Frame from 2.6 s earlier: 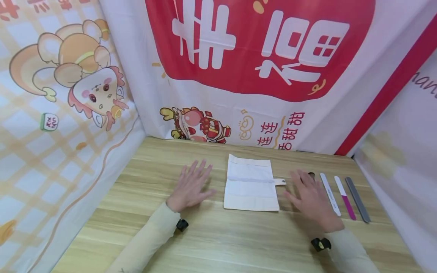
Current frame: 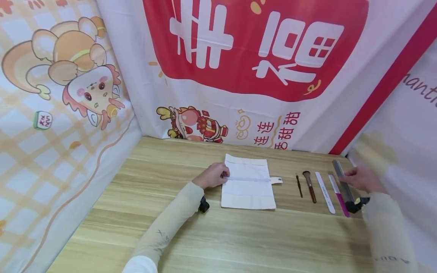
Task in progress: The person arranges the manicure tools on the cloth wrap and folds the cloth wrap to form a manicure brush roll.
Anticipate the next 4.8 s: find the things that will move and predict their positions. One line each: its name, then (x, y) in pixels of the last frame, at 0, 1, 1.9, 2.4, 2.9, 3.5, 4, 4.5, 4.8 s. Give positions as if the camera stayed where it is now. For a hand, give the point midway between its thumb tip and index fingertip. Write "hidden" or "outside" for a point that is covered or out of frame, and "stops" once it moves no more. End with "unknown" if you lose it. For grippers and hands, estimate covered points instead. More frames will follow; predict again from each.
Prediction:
gray nail file: (343, 182) (252, 152) (234, 157) (231, 166) (230, 172) (231, 173) (230, 175) stops
left hand: (225, 178) (225, 178) (225, 176) (225, 175) (224, 178) (223, 195) stops
right hand: (338, 179) (247, 149) (232, 154) (229, 164) (228, 168) (228, 169) (227, 172) (227, 163) (226, 166)

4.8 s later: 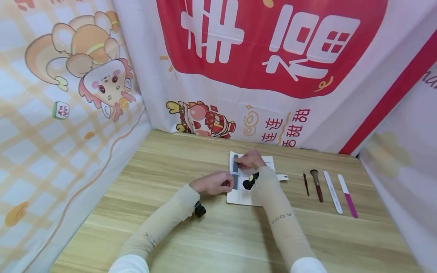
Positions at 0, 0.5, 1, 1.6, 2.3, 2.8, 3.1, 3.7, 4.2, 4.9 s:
white nail file: (333, 192) (333, 192) (333, 192) (333, 192) (332, 188) (332, 188) (331, 187) (326, 173) (283, 159) (250, 150)
left hand: (229, 190) (229, 189) (232, 176) (239, 169) (240, 172) stops
right hand: (233, 162) (234, 167) (248, 160) (318, 165) (328, 182) (329, 187) (327, 185) (319, 167) (278, 154) (248, 145)

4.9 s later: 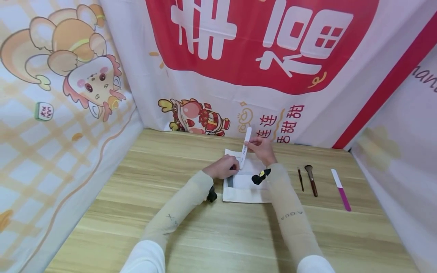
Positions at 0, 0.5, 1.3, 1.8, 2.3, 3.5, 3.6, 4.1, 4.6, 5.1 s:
white nail file: (245, 148) (241, 158) (241, 168) (241, 169) (241, 172) (240, 175) (240, 174) (240, 182) stops
left hand: (235, 171) (234, 171) (234, 170) (234, 171) (234, 171) (234, 171) (234, 171) (238, 171) (243, 172) (244, 173)
right hand: (243, 143) (239, 152) (239, 162) (240, 163) (240, 162) (240, 165) (240, 165) (253, 158) (316, 165) (341, 183)

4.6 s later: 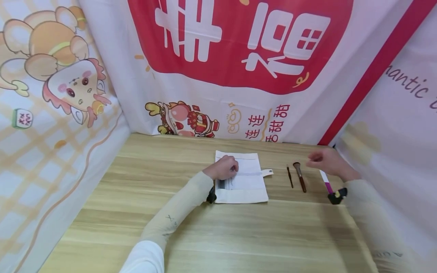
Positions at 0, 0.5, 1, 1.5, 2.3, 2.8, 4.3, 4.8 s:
pink and white nail file: (328, 184) (328, 184) (327, 183) (326, 182) (282, 160) (246, 151) (239, 168) (239, 169)
right hand: (303, 162) (327, 179) (322, 180) (323, 183) (277, 155) (244, 146) (238, 163) (237, 159)

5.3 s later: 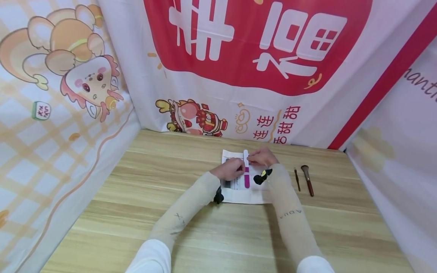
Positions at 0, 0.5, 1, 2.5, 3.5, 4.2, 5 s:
pink and white nail file: (247, 168) (247, 174) (247, 177) (247, 182) stops
thin brown brush: (297, 179) (297, 179) (297, 179) (297, 179) (298, 178) (277, 161) (254, 160)
right hand: (244, 158) (245, 163) (246, 167) (295, 173) (294, 175) (271, 157) (251, 154)

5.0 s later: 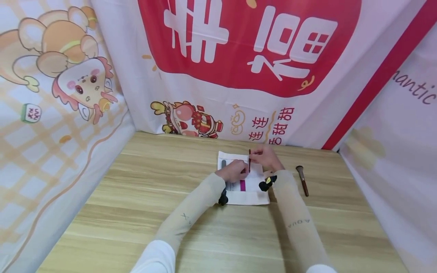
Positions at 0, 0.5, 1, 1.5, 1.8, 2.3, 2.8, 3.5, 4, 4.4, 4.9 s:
thin brown brush: (249, 161) (249, 171) (249, 174) (249, 178) (249, 180) (250, 184) stops
large brown brush: (302, 180) (302, 180) (302, 180) (302, 180) (302, 180) (302, 180) (302, 180) (303, 180) (285, 158) (261, 153) (254, 161)
right hand: (246, 155) (245, 165) (248, 166) (246, 168) (247, 171) (265, 161) (302, 170) (299, 178) (279, 154) (258, 150) (251, 158)

